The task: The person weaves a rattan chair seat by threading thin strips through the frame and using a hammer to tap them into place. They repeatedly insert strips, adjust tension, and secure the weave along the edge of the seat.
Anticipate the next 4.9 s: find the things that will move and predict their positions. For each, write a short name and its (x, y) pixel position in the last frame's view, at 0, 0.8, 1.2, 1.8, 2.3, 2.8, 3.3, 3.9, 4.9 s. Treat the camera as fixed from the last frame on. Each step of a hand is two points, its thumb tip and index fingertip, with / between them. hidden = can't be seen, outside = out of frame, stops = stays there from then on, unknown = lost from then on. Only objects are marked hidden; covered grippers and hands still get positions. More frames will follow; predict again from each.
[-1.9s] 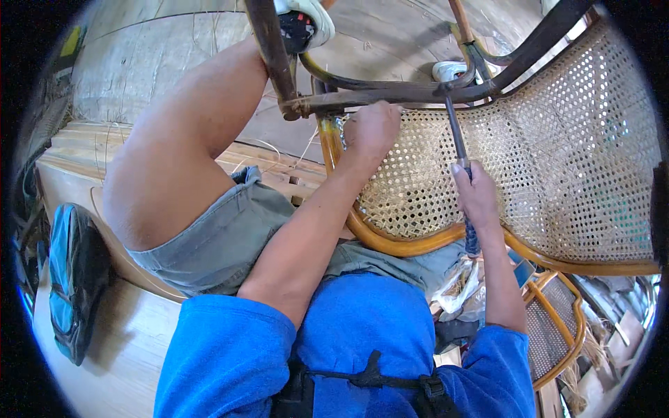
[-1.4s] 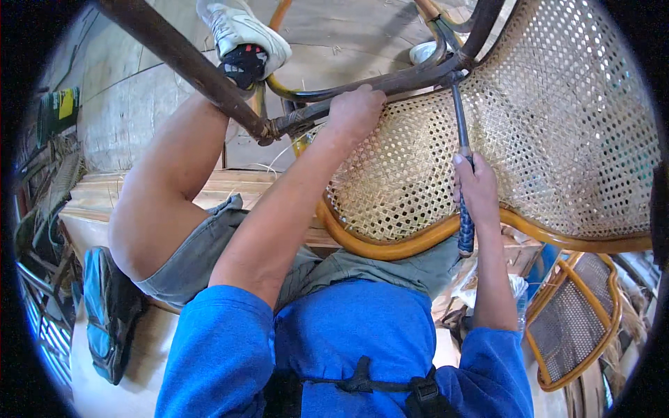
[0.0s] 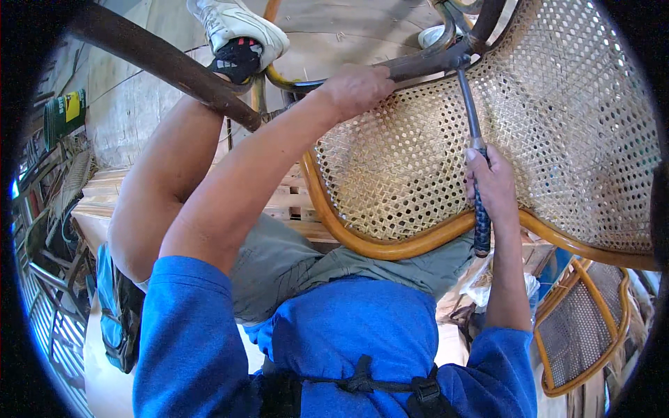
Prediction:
hammer with blue wrapped handle: (478, 144) (478, 145) (470, 143) (457, 132) (458, 135) (455, 137) (481, 147) (476, 138) (476, 138)
left hand: (377, 90)/(382, 89) (381, 92)/(384, 93) (381, 95)/(383, 95) (374, 94)/(366, 98) (373, 97)/(366, 100) (372, 98)/(367, 101) (374, 100)/(362, 103) (371, 92)/(349, 94) (375, 96)/(357, 96)
right hand: (468, 150)/(469, 160) (469, 149)/(468, 158) (462, 148)/(464, 158) (450, 142)/(463, 141) (448, 144)/(460, 149) (446, 143)/(452, 151) (476, 152)/(489, 146) (521, 252)/(518, 246) (451, 325)/(451, 324)

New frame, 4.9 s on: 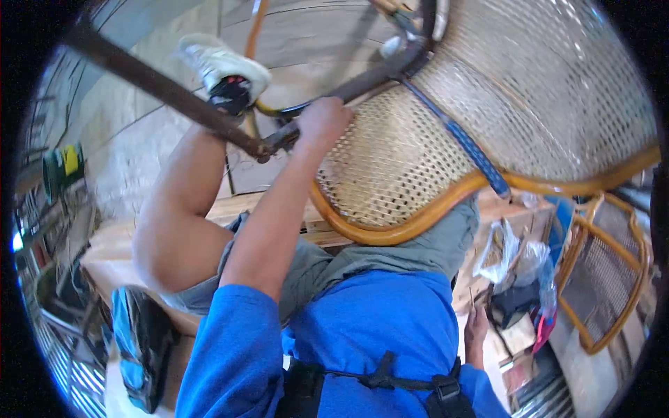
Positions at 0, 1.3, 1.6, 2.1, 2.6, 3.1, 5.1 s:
thin metal knife: (471, 301) (413, 57) (392, 102) (394, 103) (392, 109) (383, 105) (383, 74)
left hand: (351, 109)/(336, 114) (414, 124)/(415, 146) (381, 134)/(367, 118) (374, 134)/(357, 114) (371, 135)/(356, 121) (364, 98)/(370, 107) (359, 103)/(356, 112)
right hand: (474, 309)/(474, 309) (403, 67)/(398, 67) (400, 103)/(405, 105) (399, 102)/(408, 104) (395, 106)/(399, 107) (390, 107)/(389, 106) (419, 19)/(393, 41)

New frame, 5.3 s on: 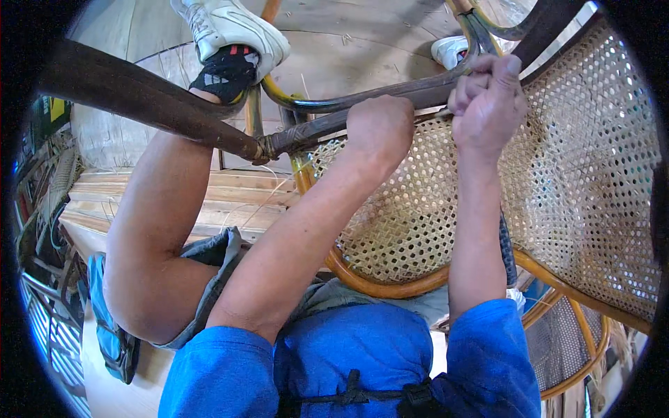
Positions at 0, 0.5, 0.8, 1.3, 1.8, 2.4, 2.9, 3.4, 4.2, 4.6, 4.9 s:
hammer with blue wrapped handle: (498, 199) (498, 199) (498, 199) (498, 199) (498, 199) (498, 199) (498, 199) (498, 199) (490, 188) (462, 201) (447, 185)
thin metal knife: (447, 111) (426, 95) (448, 106) (439, 106) (408, 91) (394, 81) (475, 326) hidden hidden hidden hidden
thin rattan edging strip: (419, 119) (416, 118) (399, 123) (399, 121) (399, 123) (397, 118) (402, 119) (412, 120) (414, 120) (405, 124) (402, 125)
left hand: (398, 119)/(396, 124) (394, 120)/(388, 126) (375, 129)/(373, 128) (377, 121)/(376, 124) (388, 119)/(376, 119) (383, 115)/(377, 119) (378, 121)/(375, 128) (395, 118)/(381, 114) (403, 120)/(381, 107) (394, 121)/(383, 114) (393, 122)/(382, 115)
right hand: (520, 59)/(473, 65) (450, 11)/(435, 34) (510, 32)/(472, 49) (500, 38)/(461, 53) (401, 26)/(397, 48) (413, 25)/(407, 42) (508, 290)/(498, 298) (469, 303)/(466, 303) (486, 178)/(490, 172) (463, 187)/(465, 202) (449, 173)/(458, 183)

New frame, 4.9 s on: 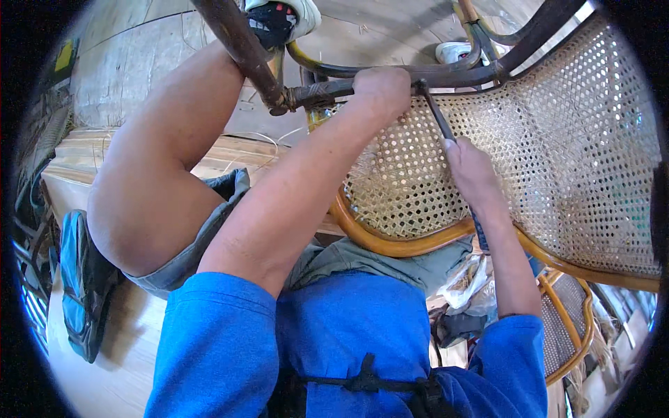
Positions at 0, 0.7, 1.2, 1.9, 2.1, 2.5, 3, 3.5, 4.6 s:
hammer with blue wrapped handle: (453, 145) (451, 146) (464, 149) (486, 158) stops
thin rattan edging strip: (415, 94) (415, 94) (417, 95) (407, 95) (407, 95) (407, 95) (429, 91) (410, 91) (404, 89)
left hand: (402, 97)/(392, 91) (405, 97)/(390, 92) (400, 86)/(384, 88) (377, 54)/(449, 86) (413, 66)/(458, 99) (436, 104)/(441, 113) (421, 102)/(417, 98) (394, 92)/(381, 91) (392, 86)/(384, 91)
right hand: (450, 143)/(456, 155) (451, 141)/(454, 155) (459, 146)/(466, 156) (429, 111)/(431, 103) (426, 114)/(426, 103) (454, 107)/(455, 101) (443, 97)/(443, 93) (428, 95)/(428, 89) (427, 97)/(416, 89)

